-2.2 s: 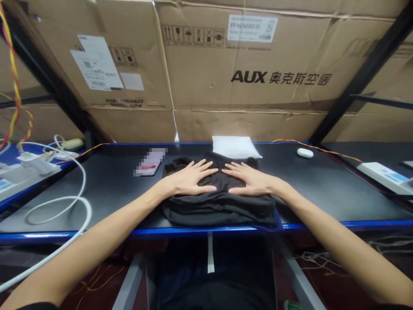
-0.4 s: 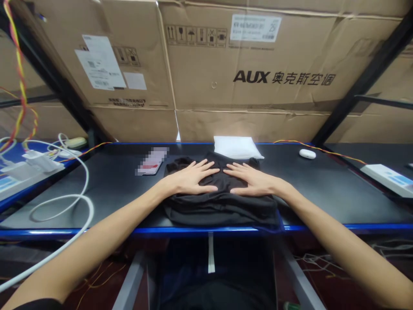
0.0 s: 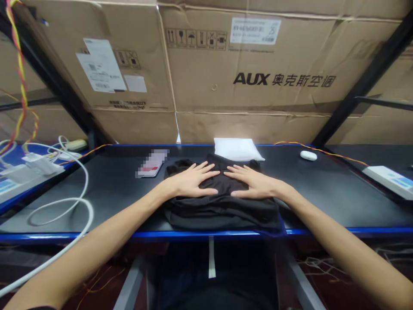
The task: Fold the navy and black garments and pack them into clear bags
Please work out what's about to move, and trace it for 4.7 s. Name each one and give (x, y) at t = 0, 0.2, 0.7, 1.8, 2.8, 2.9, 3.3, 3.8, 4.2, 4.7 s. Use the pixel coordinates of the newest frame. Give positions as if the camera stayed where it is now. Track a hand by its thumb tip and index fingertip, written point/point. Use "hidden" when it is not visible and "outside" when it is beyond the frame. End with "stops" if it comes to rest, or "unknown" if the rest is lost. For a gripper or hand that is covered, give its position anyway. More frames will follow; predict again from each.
black garment: (222, 192) (222, 192) (222, 192) (222, 192) (223, 188) (223, 189) (223, 191) (222, 190) (224, 177) (222, 176)
right hand: (232, 198)/(224, 173) (232, 198)/(223, 174) (233, 198)/(223, 173) (233, 195)/(224, 174) (261, 164)/(256, 163) (262, 166)/(256, 166) (258, 184)/(250, 182) (265, 217)/(256, 207) (263, 182)/(262, 181) (257, 179)/(257, 176)

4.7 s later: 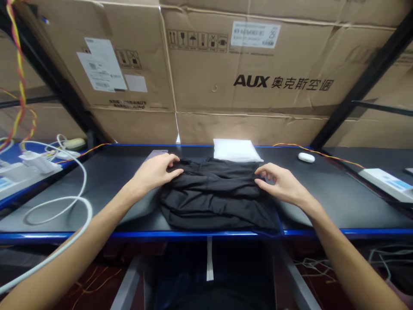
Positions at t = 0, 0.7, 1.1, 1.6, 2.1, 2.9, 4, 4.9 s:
black garment: (221, 177) (214, 176) (232, 178) (228, 176) (228, 178) (252, 178) (240, 181) (238, 180)
clear plastic bag: (237, 151) (237, 151) (237, 151) (237, 151) (237, 151) (237, 151) (237, 151) (212, 157)
left hand: (182, 170)/(178, 164) (182, 163)/(176, 165) (223, 182)/(219, 179) (211, 171)/(196, 177) (206, 179)/(196, 181) (253, 201)/(251, 181) (222, 167)/(224, 159) (209, 170)/(205, 174)
right hand: (256, 180)/(256, 177) (218, 202)/(209, 184) (245, 193)/(236, 180) (256, 185)/(247, 175) (255, 188)/(247, 178) (276, 187)/(266, 177) (241, 200)/(229, 179) (245, 187)/(232, 177)

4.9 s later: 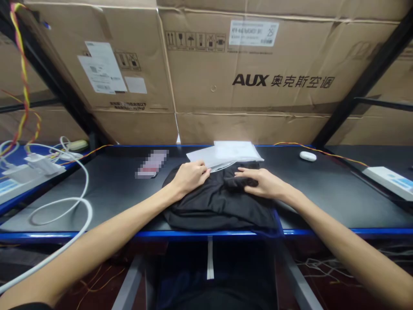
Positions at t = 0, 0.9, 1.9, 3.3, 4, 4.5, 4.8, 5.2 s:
black garment: (239, 180) (224, 179) (215, 169) (211, 168) (211, 168) (207, 168) (207, 169) (215, 167)
left hand: (210, 170)/(205, 174) (206, 173)/(214, 168) (205, 171)/(208, 170) (201, 171)/(204, 169) (199, 171)/(205, 168) (195, 168)/(200, 167) (194, 168)/(200, 166) (192, 165)/(197, 165)
right hand: (246, 187)/(233, 177) (231, 190)/(213, 178) (215, 168)/(218, 169) (219, 165)/(213, 164) (220, 165)/(215, 165) (210, 178)/(212, 165) (213, 180)/(210, 169) (240, 173)/(233, 166)

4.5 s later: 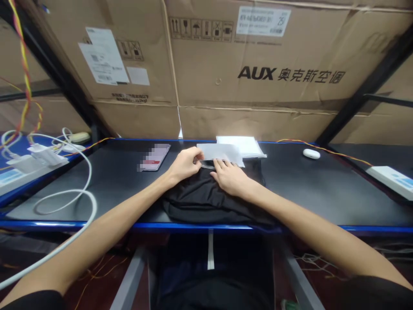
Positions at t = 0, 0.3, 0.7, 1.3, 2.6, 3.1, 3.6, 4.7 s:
black garment: (209, 163) (210, 163) (217, 162) (225, 165) hidden (219, 164) (219, 162) hidden
clear plastic bag: (220, 153) (219, 153) (217, 153) (214, 153) (220, 154) (220, 155) (219, 154) (206, 149)
left hand: (197, 162)/(202, 161) (196, 162)/(201, 161) (193, 160)/(199, 160) (216, 170)/(224, 166) (207, 165)/(207, 166) (204, 165)/(203, 165) (193, 161)/(197, 161) (198, 156)/(204, 154)
right hand: (212, 173)/(214, 160) (215, 175)/(211, 164) (242, 168)/(236, 161) (239, 169)/(234, 168) (246, 166)/(239, 167) (246, 167)/(240, 167) (246, 167)/(239, 166) (237, 173)/(232, 170)

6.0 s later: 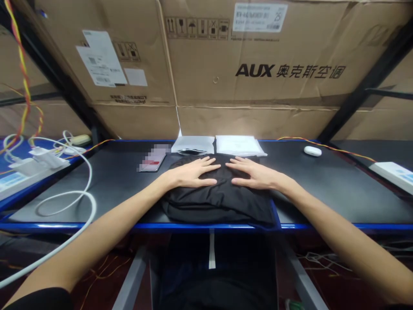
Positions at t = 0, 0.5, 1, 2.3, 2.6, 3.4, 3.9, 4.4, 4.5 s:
black garment: (218, 191) (218, 191) (219, 188) (219, 189) (219, 187) (221, 175) (214, 173) stops
left hand: (215, 184)/(221, 166) (215, 180)/(220, 166) (211, 157)/(217, 154) (195, 180)/(202, 178) (179, 208)/(187, 197) (191, 166)/(190, 164) (181, 170)/(166, 172) (179, 162)/(172, 166) (183, 157)/(176, 160)
right hand: (233, 183)/(226, 165) (234, 189)/(225, 170) (246, 160)/(242, 158) (255, 184)/(247, 177) (262, 220)/(253, 209) (256, 177)/(255, 179) (241, 175)/(240, 173) (220, 198)/(212, 182) (222, 198)/(213, 182)

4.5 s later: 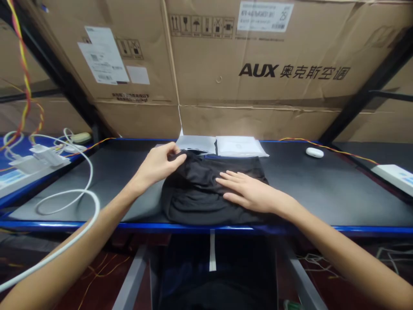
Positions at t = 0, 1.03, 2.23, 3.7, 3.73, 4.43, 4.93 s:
black garment: (214, 173) (229, 174) (248, 178) (243, 182) stops
clear plastic bag: (241, 146) (241, 146) (241, 146) (241, 146) (241, 146) (223, 157) (219, 156)
left hand: (185, 156)/(178, 160) (214, 172)/(196, 178) (267, 199)/(261, 183) (225, 165)/(226, 157) (226, 165)/(227, 157) (215, 173)/(215, 171) (214, 168)/(211, 171)
right hand: (224, 198)/(215, 182) (256, 192)/(247, 179) (275, 194)/(267, 178) (243, 201)/(230, 175) (243, 201)/(230, 176) (248, 197)/(231, 176) (248, 186)/(234, 178)

